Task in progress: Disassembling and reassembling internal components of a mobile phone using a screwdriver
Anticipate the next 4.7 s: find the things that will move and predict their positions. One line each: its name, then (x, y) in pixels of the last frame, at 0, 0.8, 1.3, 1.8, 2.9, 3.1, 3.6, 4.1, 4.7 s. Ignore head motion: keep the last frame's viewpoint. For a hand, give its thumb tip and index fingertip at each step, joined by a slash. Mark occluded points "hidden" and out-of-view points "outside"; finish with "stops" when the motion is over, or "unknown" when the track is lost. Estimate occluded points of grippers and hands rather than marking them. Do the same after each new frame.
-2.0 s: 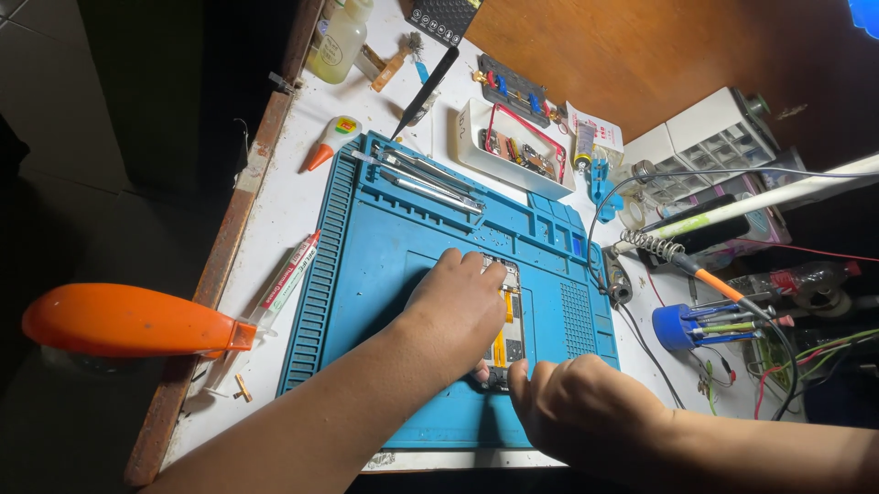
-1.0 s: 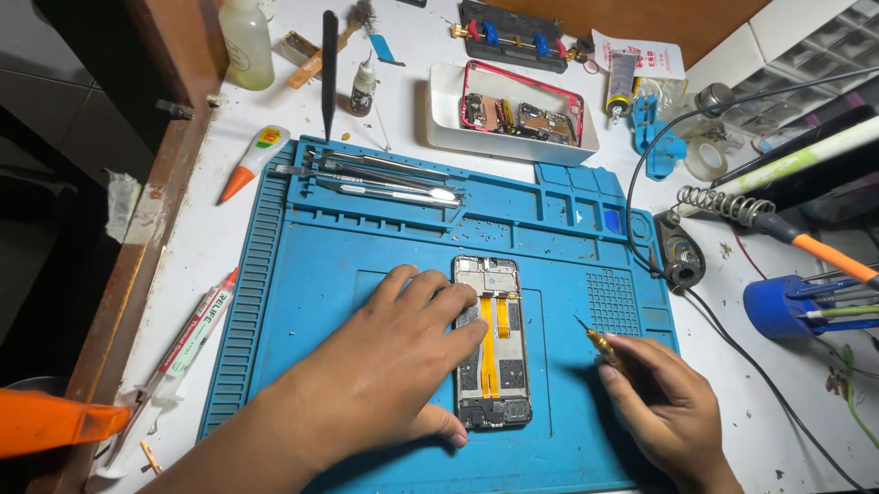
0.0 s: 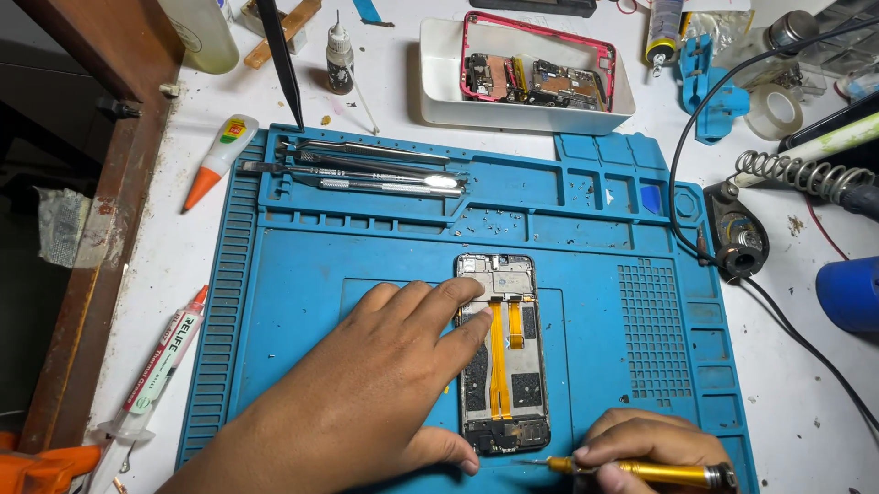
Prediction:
gold precision screwdriver: (639, 471) (603, 433) (602, 436) (601, 439) (625, 439) (663, 433) (642, 453) (639, 451) (643, 459)
right hand: (592, 468)/(579, 450) (561, 424)/(566, 434) (556, 429)/(566, 439) (559, 433)/(561, 434) (579, 429)/(590, 442) (630, 411)/(644, 440) (590, 422)/(600, 446) (592, 424)/(602, 445) (598, 443)/(602, 450)

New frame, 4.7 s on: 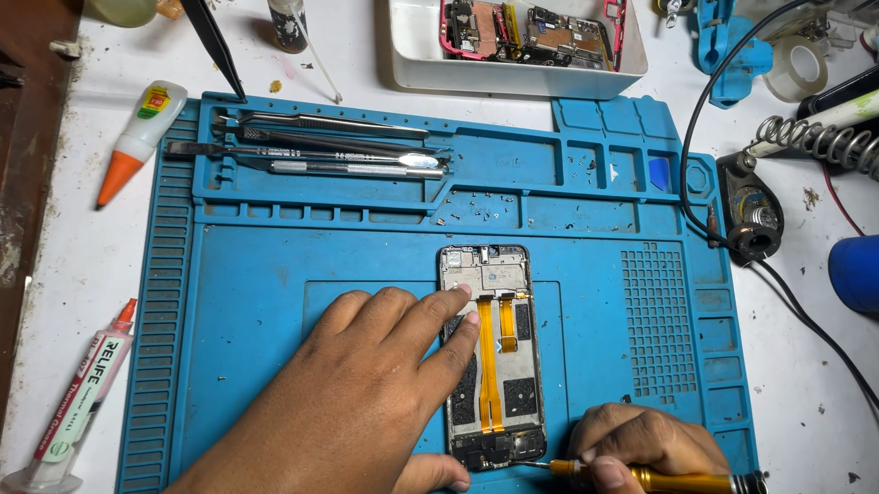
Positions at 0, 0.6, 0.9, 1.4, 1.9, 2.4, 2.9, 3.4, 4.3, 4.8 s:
gold precision screwdriver: (650, 478) (699, 473) (666, 394) (630, 359) stops
left hand: (459, 490)/(470, 329) (470, 488)/(470, 326) (465, 486)/(474, 324) (465, 492)/(474, 333) (466, 490)/(475, 325) (466, 489)/(476, 323) (468, 482)/(465, 427) (478, 482)/(455, 434) (488, 461)/(455, 416) (477, 489)/(460, 433)
right hand: (600, 458)/(604, 466) (638, 434)/(656, 466) (613, 386)/(631, 326) (575, 458)/(541, 412) (564, 453)/(538, 418) (559, 447)/(547, 419) (538, 468)/(545, 437) (524, 480)/(548, 428) (518, 465)/(548, 430) (523, 462)/(546, 430)

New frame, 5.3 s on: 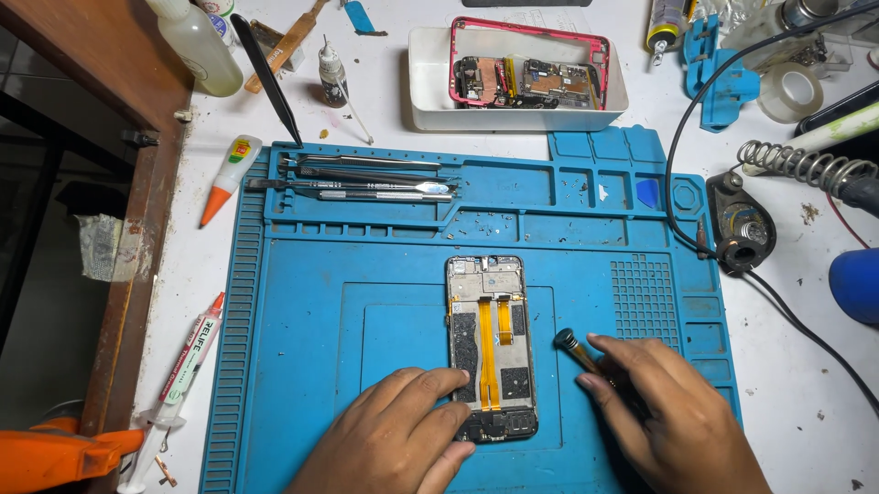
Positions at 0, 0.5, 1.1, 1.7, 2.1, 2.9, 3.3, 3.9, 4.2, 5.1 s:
opened phone chassis with orange flex cables: (492, 349) (493, 348) (506, 362) (498, 359) (495, 351) (492, 352) stops
gold precision screwdriver: (593, 368) (618, 412) (628, 375) (652, 412) (675, 425) (644, 428) (617, 432) (585, 446) (594, 442) (567, 451)
left hand: (472, 447)/(467, 411) (475, 452)/(472, 410) (507, 469)/(484, 418) (486, 468)/(480, 430) (477, 461)/(475, 414) (485, 452)/(472, 422) (482, 449)/(473, 417) (478, 452)/(474, 418) (481, 452)/(475, 418) (512, 452)/(487, 416)
right hand: (585, 386)/(592, 340) (638, 402)/(627, 339) (638, 373)/(615, 314) (676, 390)/(638, 388) (712, 423)/(671, 421) (651, 430)/(639, 414) (627, 427)/(618, 416) (620, 466)/(594, 426) (634, 463)/(607, 423) (577, 467)/(571, 432)

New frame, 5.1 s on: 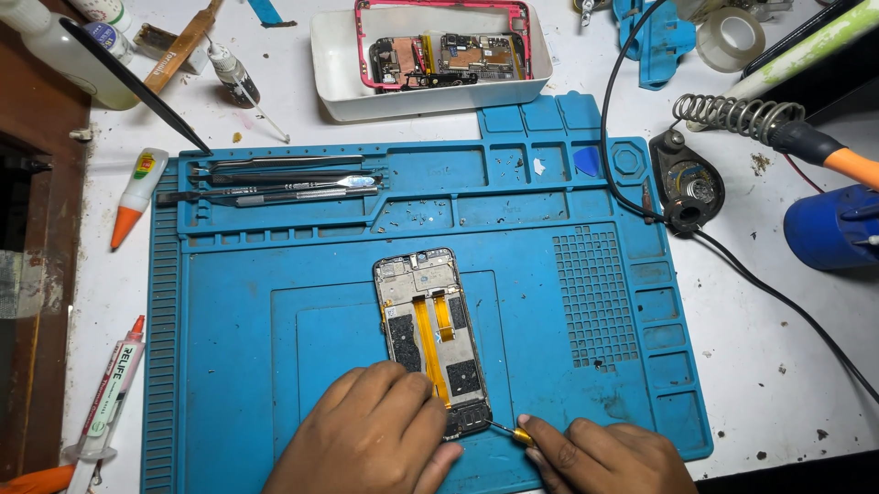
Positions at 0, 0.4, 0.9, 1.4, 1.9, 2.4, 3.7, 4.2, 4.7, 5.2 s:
gold precision screwdriver: (525, 438) (527, 440) (524, 444) (522, 448) (546, 418) (513, 383) (490, 380) (494, 369) (494, 371) (495, 377)
left hand: (460, 448)/(433, 414) (471, 428)/(458, 414) (469, 438)/(456, 418) (478, 435)/(456, 420) (476, 433)/(456, 415) (470, 439)/(441, 424) (473, 422)/(445, 422) stops
right hand: (534, 454)/(524, 420) (540, 455)/(528, 425) (542, 469)/(530, 429) (531, 460)/(529, 428) (556, 436)/(541, 401) (515, 389)/(511, 359) (504, 366)/(499, 361) (490, 377)/(487, 361) stops

